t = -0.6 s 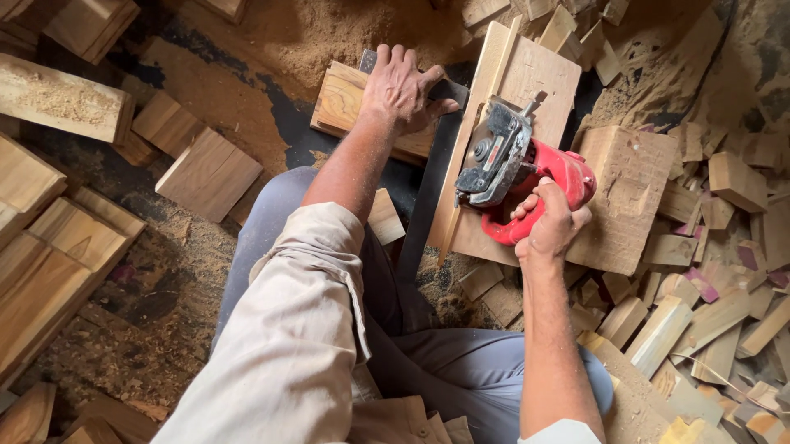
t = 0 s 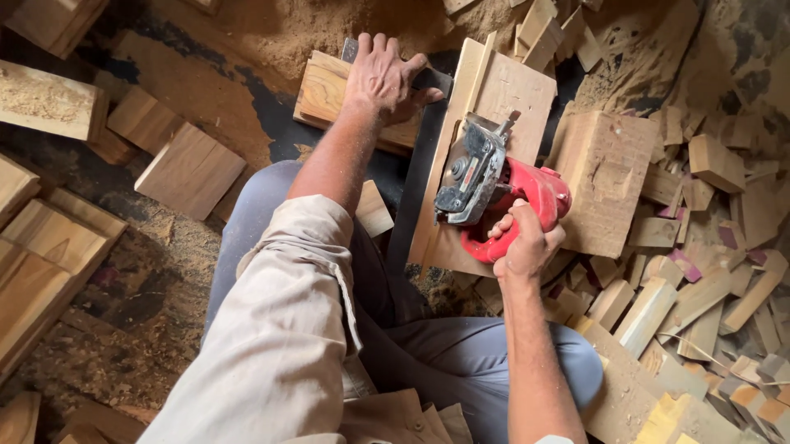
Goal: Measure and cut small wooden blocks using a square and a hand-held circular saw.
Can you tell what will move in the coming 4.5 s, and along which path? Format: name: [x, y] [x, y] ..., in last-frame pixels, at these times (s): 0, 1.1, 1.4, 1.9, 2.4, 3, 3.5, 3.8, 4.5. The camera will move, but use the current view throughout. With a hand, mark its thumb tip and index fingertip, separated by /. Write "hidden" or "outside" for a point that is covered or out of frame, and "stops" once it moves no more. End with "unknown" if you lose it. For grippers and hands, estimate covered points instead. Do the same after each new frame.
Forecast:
red circular saw with wooden base: [496, 185] [505, 145] [504, 138] [511, 109] [611, 141] [639, 184] [648, 173] [646, 165] [646, 165]
black metal try square: [420, 160] [421, 152] [421, 152] [418, 154] [421, 154] [419, 148] [417, 150] [413, 151] [416, 140]
left hand: [442, 94]/[419, 64] [438, 91]/[415, 60] [438, 91]/[415, 61] [438, 90]/[414, 60] [440, 90]/[418, 60] [441, 91]/[417, 55] [437, 92]/[413, 59] [436, 88]/[410, 52] [426, 89]/[405, 49]
right hand: [521, 202]/[516, 203] [532, 159]/[527, 159] [534, 150]/[531, 147] [542, 114]/[539, 117] [649, 150]/[647, 146] [685, 193]/[694, 178] [678, 178]/[740, 181] [455, 170]/[477, 90] [387, 208]/[399, 201]

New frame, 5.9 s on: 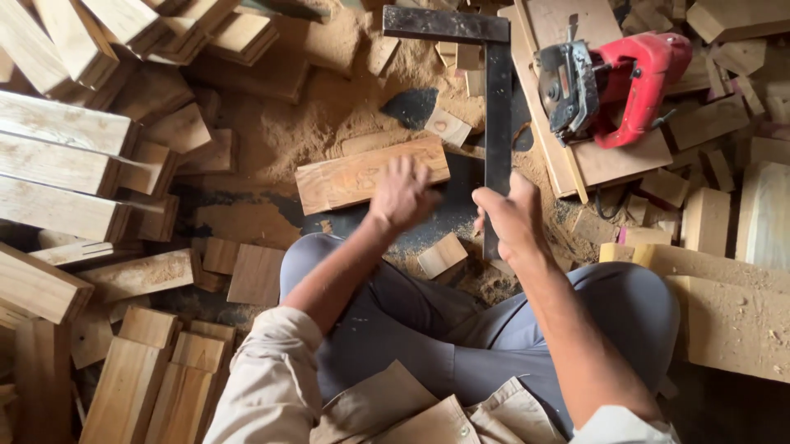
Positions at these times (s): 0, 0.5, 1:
black metal try square: [497, 105] [514, 96] [437, 141]
small square wooden offcut: [442, 255] [421, 125] [366, 120]
left hand: [438, 204]/[421, 169] [423, 151]/[402, 107] [378, 118]/[359, 92]
right hand: [477, 192]/[483, 186] [483, 185]/[490, 178] [436, 216]/[447, 216]

